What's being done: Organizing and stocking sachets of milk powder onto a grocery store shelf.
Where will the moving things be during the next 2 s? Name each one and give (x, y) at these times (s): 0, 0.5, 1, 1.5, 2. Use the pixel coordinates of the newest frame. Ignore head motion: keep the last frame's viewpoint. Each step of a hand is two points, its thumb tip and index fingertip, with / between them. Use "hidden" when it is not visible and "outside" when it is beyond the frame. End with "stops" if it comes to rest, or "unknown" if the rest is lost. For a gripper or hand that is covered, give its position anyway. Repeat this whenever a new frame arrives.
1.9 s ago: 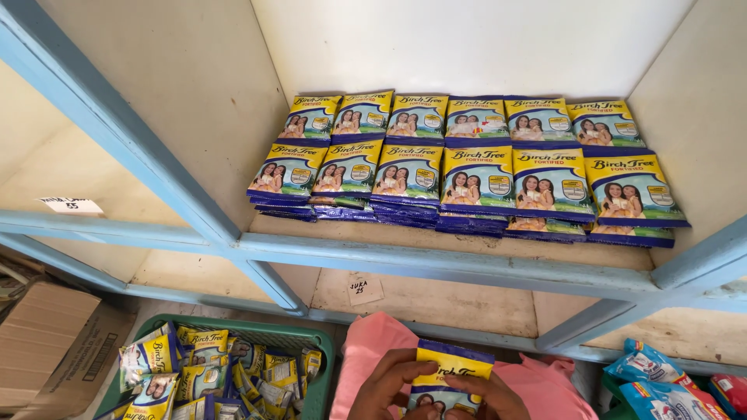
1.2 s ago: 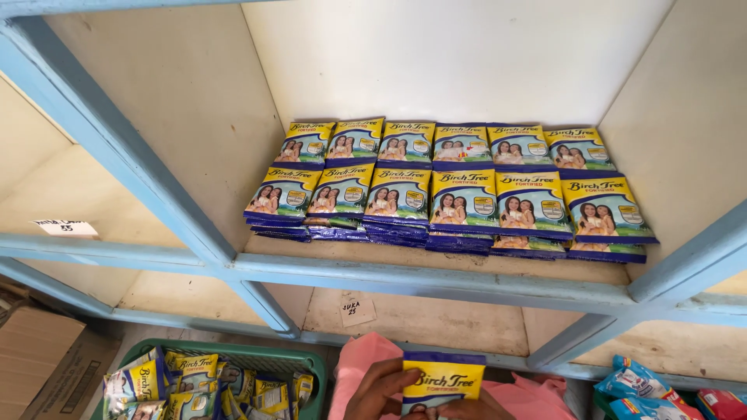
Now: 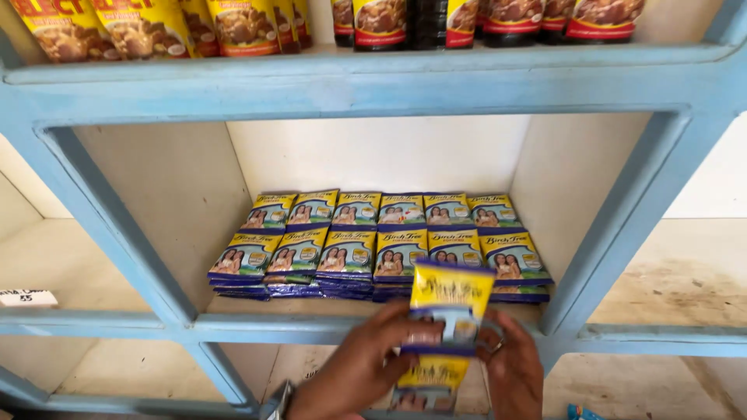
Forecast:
yellow Birch Tree twin sachet: (441, 344) (498, 209) (509, 236) (509, 238) (498, 236)
left hand: (416, 363)/(440, 330) (481, 216)/(486, 185) (503, 221)/(499, 198) (529, 226)/(513, 204) (403, 314)/(415, 288)
right hand: (484, 364)/(494, 319) (486, 312)/(516, 278) (489, 302)/(507, 272) (489, 301)/(505, 273) (494, 313)/(503, 292)

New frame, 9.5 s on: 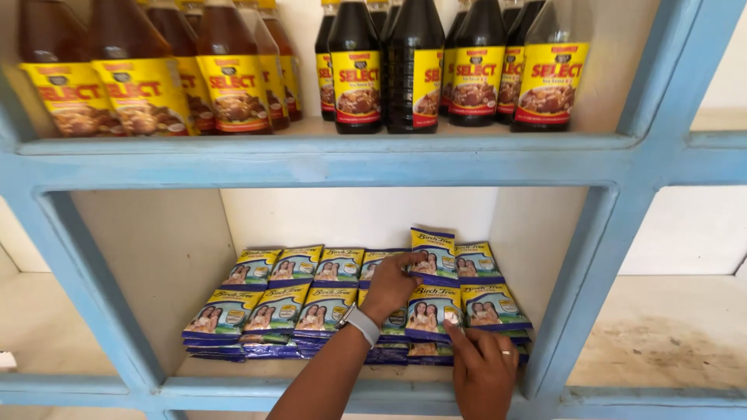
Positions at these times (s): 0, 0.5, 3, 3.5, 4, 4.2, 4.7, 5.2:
left hand: (420, 281)/(425, 256) (465, 270)/(457, 252) outside outside outside outside unknown

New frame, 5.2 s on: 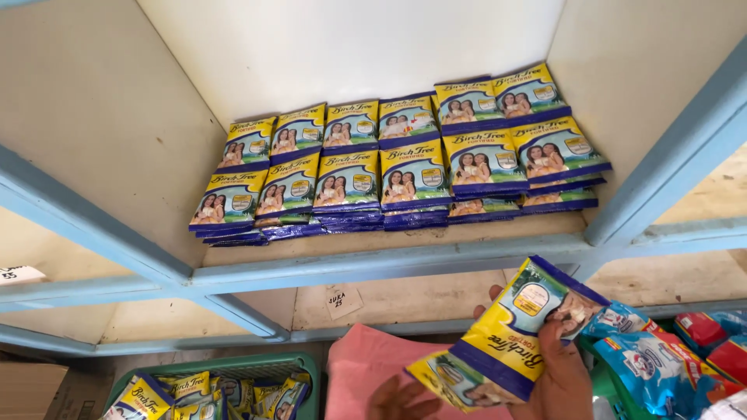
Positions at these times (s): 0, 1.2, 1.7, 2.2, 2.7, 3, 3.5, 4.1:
yellow Birch Tree twin sachet: (509, 342) (437, 365) (463, 337) (414, 321) (374, 161) (392, 123) (404, 134) (406, 132)
right hand: (557, 326)/(527, 285) (450, 345)/(443, 331) (504, 298)/(498, 289) (452, 332)/(455, 280) (416, 252)/(421, 228) (426, 195)/(422, 176) (434, 195)/(427, 181) (429, 187)/(430, 175)

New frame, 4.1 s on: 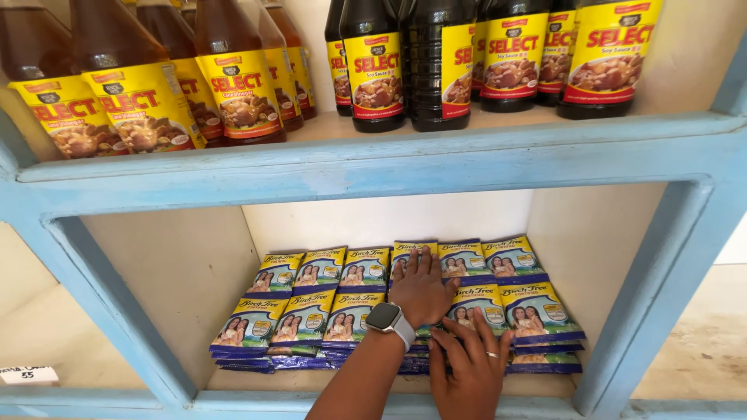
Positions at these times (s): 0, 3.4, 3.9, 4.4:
yellow Birch Tree twin sachet: (417, 287) (419, 306) stops
left hand: (456, 279)/(435, 253) outside outside outside
right hand: (435, 345)/(437, 333) outside outside unknown

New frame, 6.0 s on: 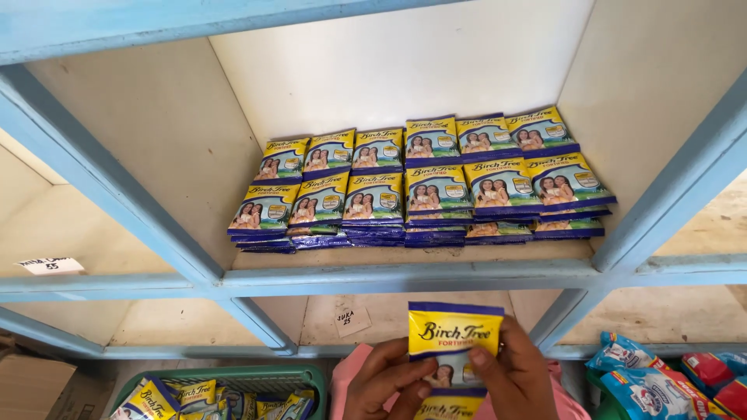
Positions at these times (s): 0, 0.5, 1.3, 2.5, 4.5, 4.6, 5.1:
yellow Birch Tree twin sachet: (452, 379) (431, 377) (360, 180) (382, 166) (376, 172) stops
yellow Birch Tree twin sachet: hidden hidden hidden hidden (412, 409) (414, 406) (427, 409)
left hand: (429, 387)/(431, 365) (423, 396)/(424, 349) (349, 179)/(328, 130) (407, 151)/(404, 131) outside (395, 419)/(379, 393) outside/(402, 376)
right hand: (472, 351)/(465, 326) (451, 402)/(446, 345) (401, 280)/(416, 241) (379, 234)/(371, 202) (443, 408)/(435, 394) (450, 410)/(441, 395) outside/(466, 388)

